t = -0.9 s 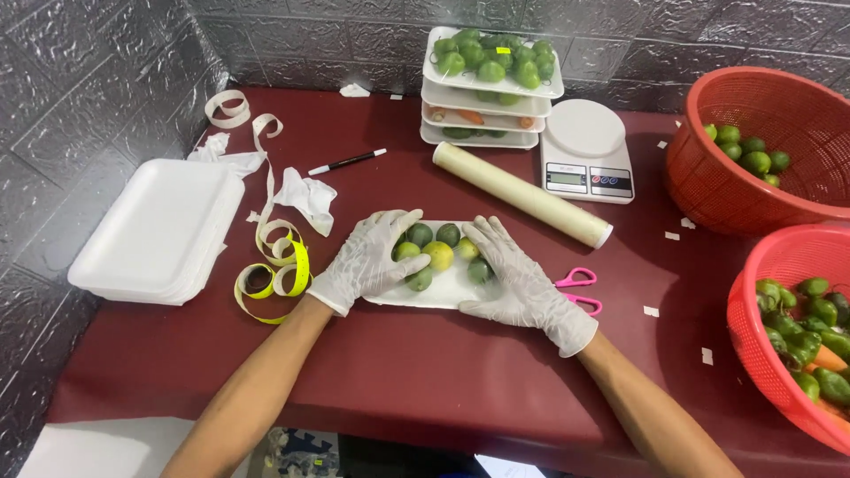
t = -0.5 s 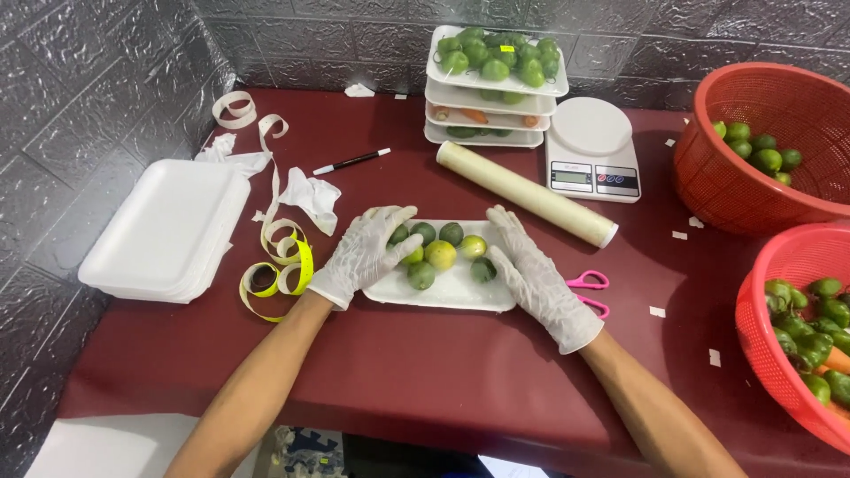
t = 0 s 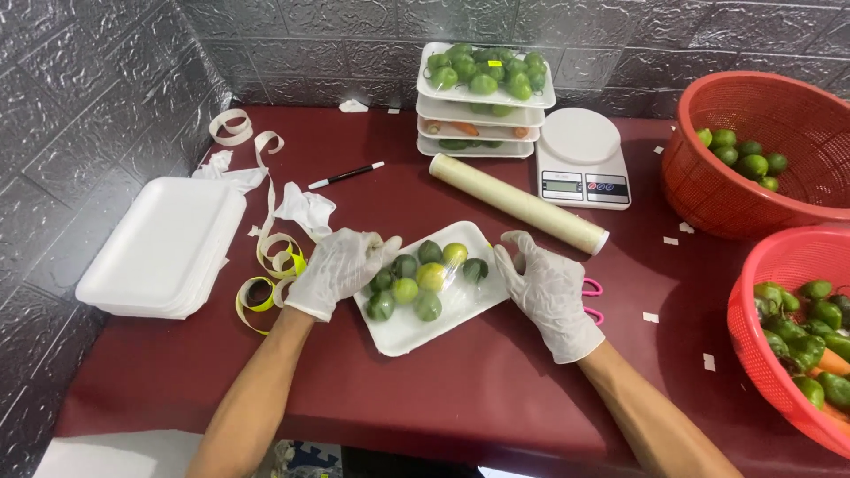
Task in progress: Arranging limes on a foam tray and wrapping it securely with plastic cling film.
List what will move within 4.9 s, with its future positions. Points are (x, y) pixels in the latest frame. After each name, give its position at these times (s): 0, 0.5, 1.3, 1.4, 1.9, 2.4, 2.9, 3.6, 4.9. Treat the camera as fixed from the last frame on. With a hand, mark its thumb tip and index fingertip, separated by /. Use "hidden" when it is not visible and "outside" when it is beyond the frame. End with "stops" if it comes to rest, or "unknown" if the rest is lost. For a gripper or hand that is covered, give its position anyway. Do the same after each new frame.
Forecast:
film-wrapped foam tray of green and yellow limes: (430, 287) (430, 316) (424, 299) (419, 280) (408, 264) (436, 263) stops
crumpled white tissue: (305, 210) (305, 210) (305, 210) (305, 210) (305, 210) (305, 210) (305, 210) (305, 210) (335, 215)
left hand: (397, 244)/(376, 265) (403, 248)/(393, 287) (393, 227)/(397, 225) (372, 217)/(377, 217) (349, 208)/(346, 219) (374, 247)/(361, 277) (269, 187)/(270, 197) (268, 232)/(279, 225) (289, 200)/(281, 184)
right hand: (497, 254)/(505, 240) (488, 261)/(493, 250) (480, 257)/(484, 241) (482, 257)/(486, 239) (462, 283)/(468, 251) (506, 231)/(509, 225) (506, 250)/(506, 230) (509, 235)/(507, 221) (506, 240)/(507, 223)

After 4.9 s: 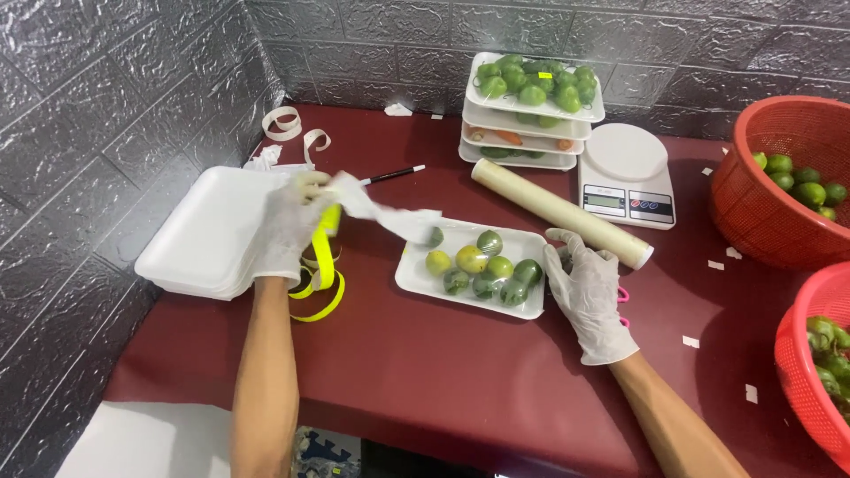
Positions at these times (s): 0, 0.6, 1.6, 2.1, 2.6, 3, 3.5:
roll strip of yellow sticker labels: (320, 255) (323, 259) (342, 241) (373, 239) (394, 255) (385, 254) (376, 231)
crumpled white tissue: (381, 212) (368, 187) stops
left hand: (335, 195)/(329, 180) (319, 190)/(316, 171) (364, 216)/(366, 200) (429, 236)/(430, 211) (490, 284)/(489, 272) (481, 255)/(472, 243) (421, 213)/(417, 186)
right hand: (545, 251)/(547, 235) (543, 252)/(546, 238) (546, 251)/(547, 231) (509, 275)/(515, 257) (488, 289)/(496, 269) (519, 262)/(526, 251) (495, 294)/(488, 282)

